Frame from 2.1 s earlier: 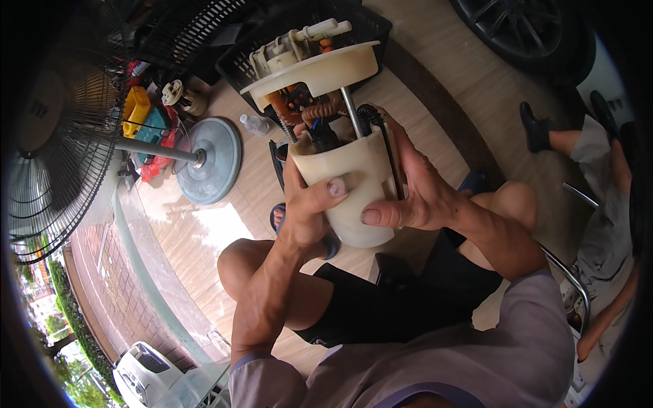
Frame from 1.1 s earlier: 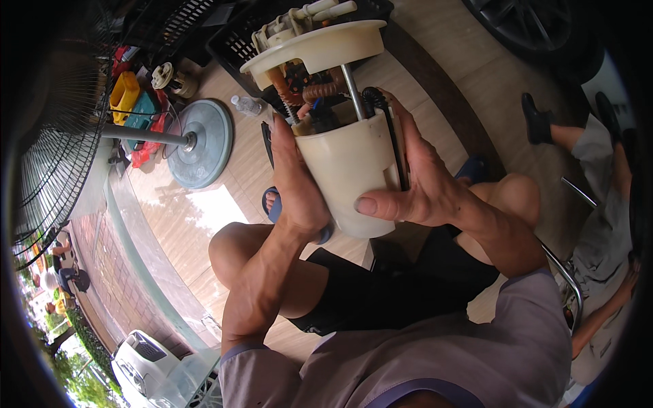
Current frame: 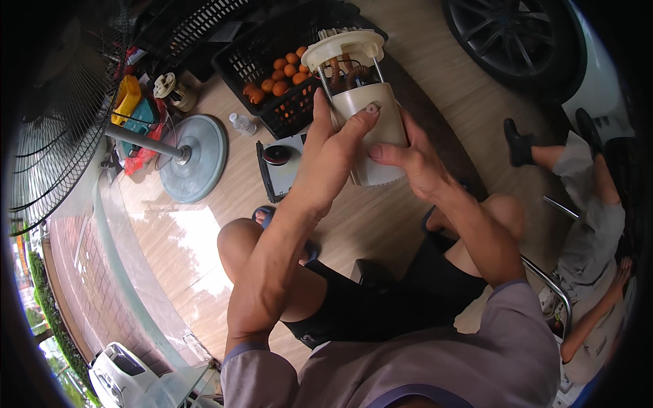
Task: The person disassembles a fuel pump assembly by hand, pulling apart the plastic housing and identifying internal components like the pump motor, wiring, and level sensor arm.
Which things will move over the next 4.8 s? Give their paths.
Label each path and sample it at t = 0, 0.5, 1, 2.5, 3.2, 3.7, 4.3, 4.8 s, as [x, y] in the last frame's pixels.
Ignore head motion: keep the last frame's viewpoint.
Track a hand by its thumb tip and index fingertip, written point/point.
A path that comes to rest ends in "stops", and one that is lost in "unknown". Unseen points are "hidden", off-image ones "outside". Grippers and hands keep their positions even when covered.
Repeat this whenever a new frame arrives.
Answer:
white plastic fuel pump assembly: [359, 104] [405, 108] [377, 122] [355, 181] [373, 155] [383, 152] stops
left hand: [373, 111]/[335, 88] [299, 97]/[305, 88] [305, 115]/[369, 96] [337, 162]/[355, 137] [345, 150]/[365, 118] [364, 146]/[382, 117] [361, 148]/[381, 117] [347, 144]/[375, 118]
right hand: [376, 151]/[373, 104] [465, 126]/[388, 119] [451, 115]/[367, 129] [357, 113]/[348, 90] [369, 91]/[364, 80] [387, 104]/[382, 90] [386, 107]/[382, 82] [383, 97]/[374, 78]

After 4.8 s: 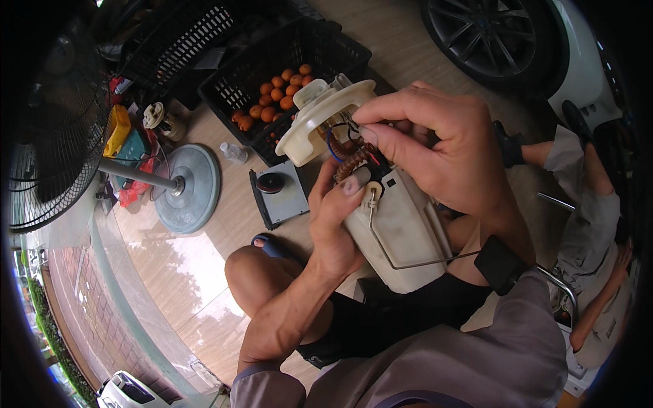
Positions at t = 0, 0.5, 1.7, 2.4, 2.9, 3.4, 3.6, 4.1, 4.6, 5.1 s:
left hand: [338, 180]/[363, 147] [341, 176]/[368, 152] [371, 186]/[372, 145] [363, 200]/[363, 141] [361, 197]/[361, 142] [342, 193]/[363, 149] [341, 194]/[366, 149] [340, 194]/[367, 154] [361, 203]/[368, 145] [365, 195]/[367, 145]
right hand: [371, 132]/[361, 113] [374, 125]/[363, 111] [389, 128]/[381, 121] [388, 136]/[381, 132] [386, 140]/[383, 134] [379, 142]/[377, 138] [378, 143]/[376, 138] [374, 145]/[373, 138] [380, 146]/[383, 136] [387, 140]/[388, 133]

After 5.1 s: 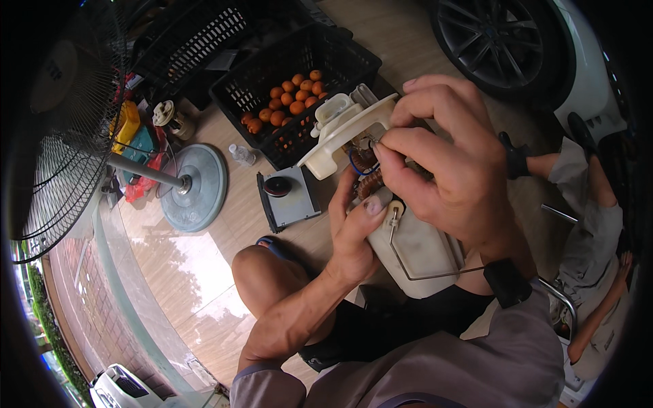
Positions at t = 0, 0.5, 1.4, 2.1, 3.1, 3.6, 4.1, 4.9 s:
white plastic fuel pump assembly: [388, 197] [392, 198] [409, 197] [405, 194] [397, 194] [396, 198] [406, 199] [400, 195]
left hand: [372, 201]/[376, 153] [382, 203]/[379, 152] [403, 199]/[389, 154] [399, 195]/[387, 155] [386, 199]/[383, 157] [392, 205]/[383, 159] [402, 203]/[391, 159] [392, 192]/[385, 157]
right hand: [395, 149]/[396, 142] [406, 149]/[404, 143] [416, 145]/[420, 143] [408, 146]/[412, 141] [410, 157]/[411, 147] [412, 154]/[410, 147] [416, 150]/[415, 145] [410, 155]/[409, 140]

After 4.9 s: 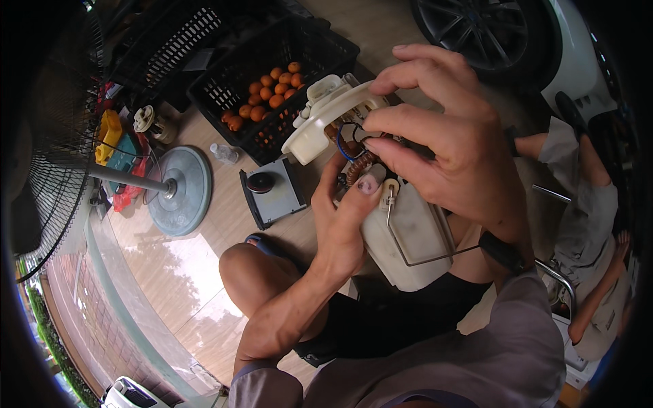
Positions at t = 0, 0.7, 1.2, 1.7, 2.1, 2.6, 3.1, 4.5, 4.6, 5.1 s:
left hand: [370, 180]/[363, 144] [364, 181]/[357, 142] [361, 179]/[357, 141] [373, 184]/[361, 145] [378, 182]/[365, 146] [377, 183]/[365, 146] [356, 168]/[369, 147] [372, 176]/[360, 143] stops
right hand: [386, 140]/[383, 124] [375, 130]/[369, 118] [376, 126]/[366, 111] [392, 134]/[382, 123] [392, 132]/[385, 122] [390, 131]/[383, 122] [386, 132]/[383, 116] stops

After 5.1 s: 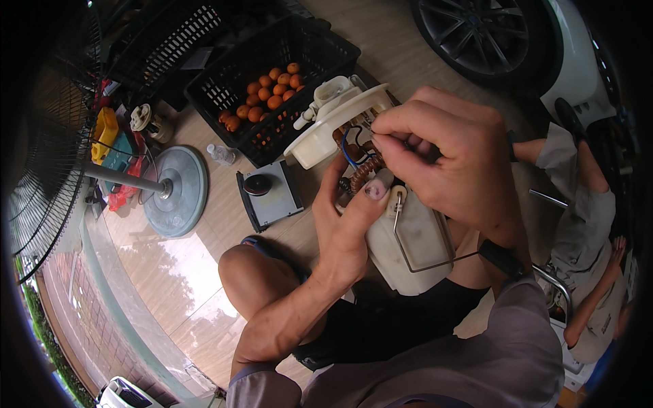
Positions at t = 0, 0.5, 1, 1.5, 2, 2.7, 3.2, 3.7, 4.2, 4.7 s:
right hand: [387, 135]/[384, 127] [387, 132]/[380, 122] [394, 135]/[384, 127] [391, 141]/[383, 131] [399, 137]/[397, 126] [394, 146]/[399, 142] [387, 138]/[390, 129] [398, 141]/[402, 131] [393, 144]/[393, 132] [391, 140]/[388, 130]

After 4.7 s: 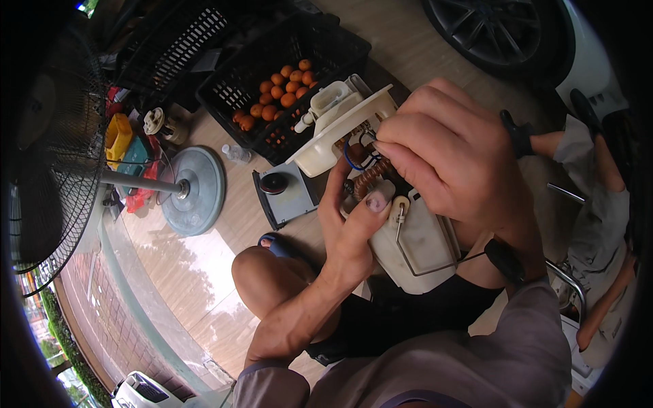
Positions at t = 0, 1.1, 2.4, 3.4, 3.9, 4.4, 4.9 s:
left hand: [379, 196]/[364, 149] [383, 192]/[363, 157] [379, 172]/[386, 159] [383, 182]/[385, 160] [385, 183]/[381, 161] [386, 185]/[381, 163] [385, 192]/[374, 163]
right hand: [401, 144]/[396, 134] [405, 154]/[408, 147] [392, 146]/[396, 139] [396, 148]/[396, 141] [398, 146]/[398, 139] [403, 147]/[399, 137] [403, 151]/[399, 143]

